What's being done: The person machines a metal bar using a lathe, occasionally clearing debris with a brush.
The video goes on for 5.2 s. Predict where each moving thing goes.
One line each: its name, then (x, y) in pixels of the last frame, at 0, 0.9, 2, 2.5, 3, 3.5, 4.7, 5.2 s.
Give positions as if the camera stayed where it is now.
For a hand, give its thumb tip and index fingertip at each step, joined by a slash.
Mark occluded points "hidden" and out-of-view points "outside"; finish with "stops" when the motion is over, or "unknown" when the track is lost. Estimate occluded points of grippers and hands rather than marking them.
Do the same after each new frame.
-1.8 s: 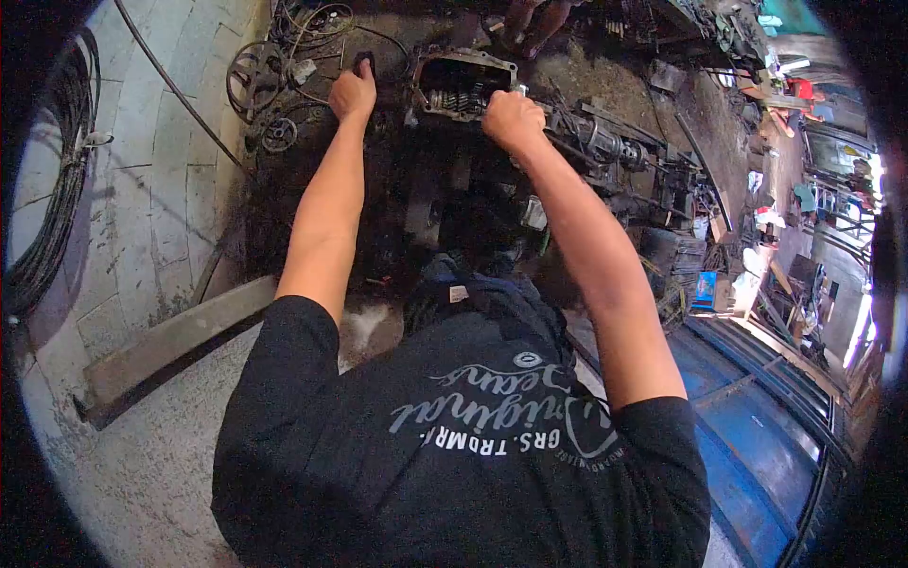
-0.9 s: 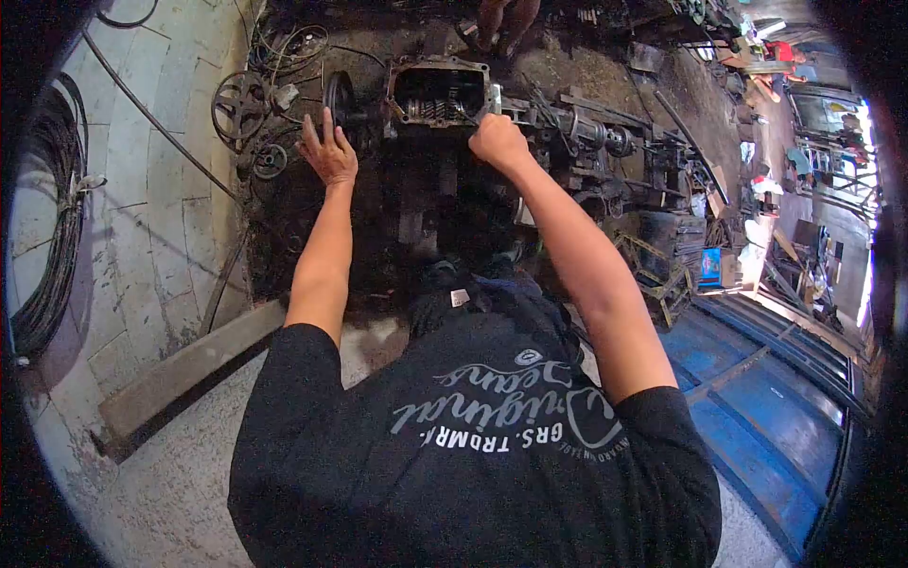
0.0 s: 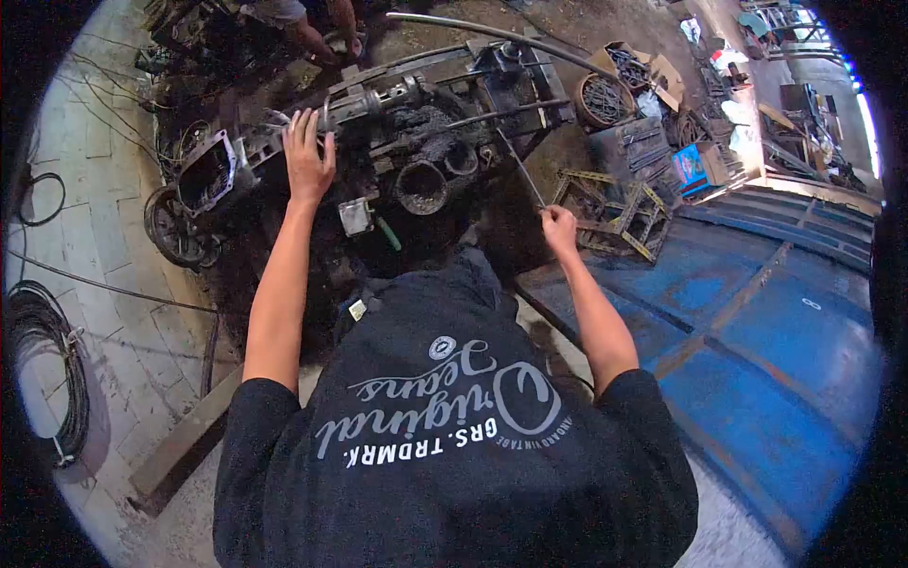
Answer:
long steel pipe: (508, 35) (508, 35) (529, 44) stops
thin metal rod: (524, 173) (547, 105) hidden hidden hidden hidden hidden hidden
green handle: (389, 234) (389, 234) (377, 215) (384, 225) stops
left hand: (330, 134)/(317, 111) (424, 171)/(412, 147) (383, 217)/(385, 227) (369, 142)/(357, 147) (376, 71)/(366, 62) (377, 70)/(363, 58) (355, 60)/(351, 54) (354, 61)/(349, 55)
right hand: (545, 209)/(545, 209) (532, 126)/(530, 123) (494, 20)/(507, 13) (530, 72)/(529, 67) (506, 36)/(493, 34) (498, 47)/(487, 40) (489, 42)/(479, 49) (485, 43)/(477, 49)

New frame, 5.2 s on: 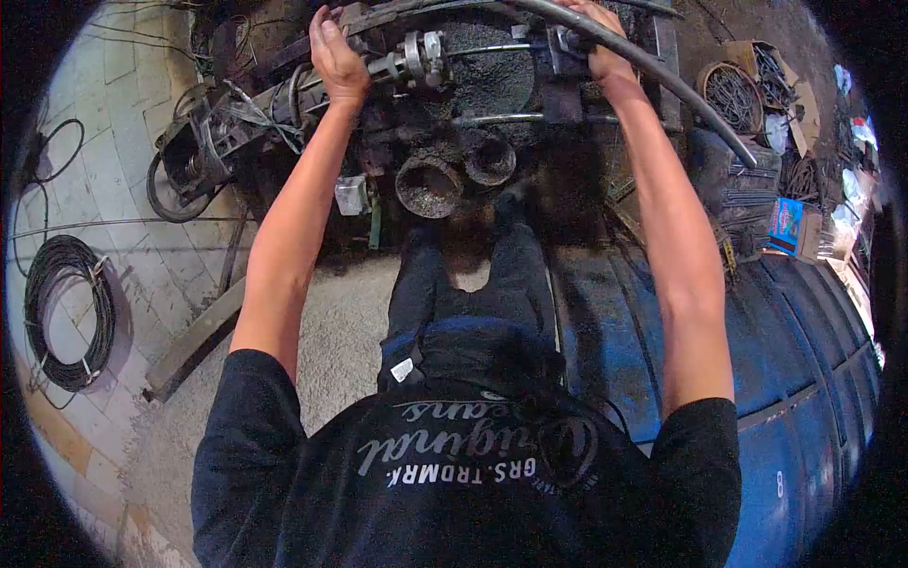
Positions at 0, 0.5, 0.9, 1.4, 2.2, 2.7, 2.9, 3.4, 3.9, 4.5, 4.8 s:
long steel pipe: (627, 48) (627, 48) (627, 48) (592, 32) (590, 28) (589, 28) (587, 29) (581, 16) stops
left hand: (320, 25)/(325, 6) (328, 21)/(323, 7) (339, 39)/(314, 31) (381, 239)/(367, 225) (375, 245)/(364, 232) stops
right hand: (571, 1)/(554, 6) outside/(553, 6) (600, 35)/(617, 17) (564, 46)/(585, 1) (556, 41)/(578, 0) (559, 46)/outside (553, 46)/(572, 0) (568, 5)/outside (562, 14)/outside (557, 14)/outside (553, 13)/outside

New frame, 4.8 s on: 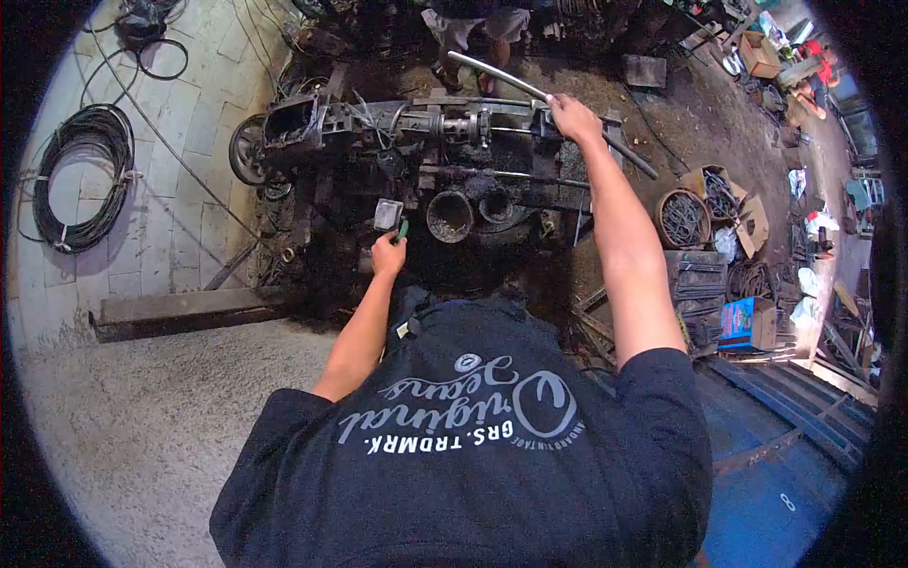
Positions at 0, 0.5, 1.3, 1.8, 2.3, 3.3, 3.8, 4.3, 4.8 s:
right hand: (549, 98)/(557, 98) (549, 96)/(556, 95) (550, 96)/(563, 87) (555, 90)/(570, 84) (555, 91)/(567, 82) stops

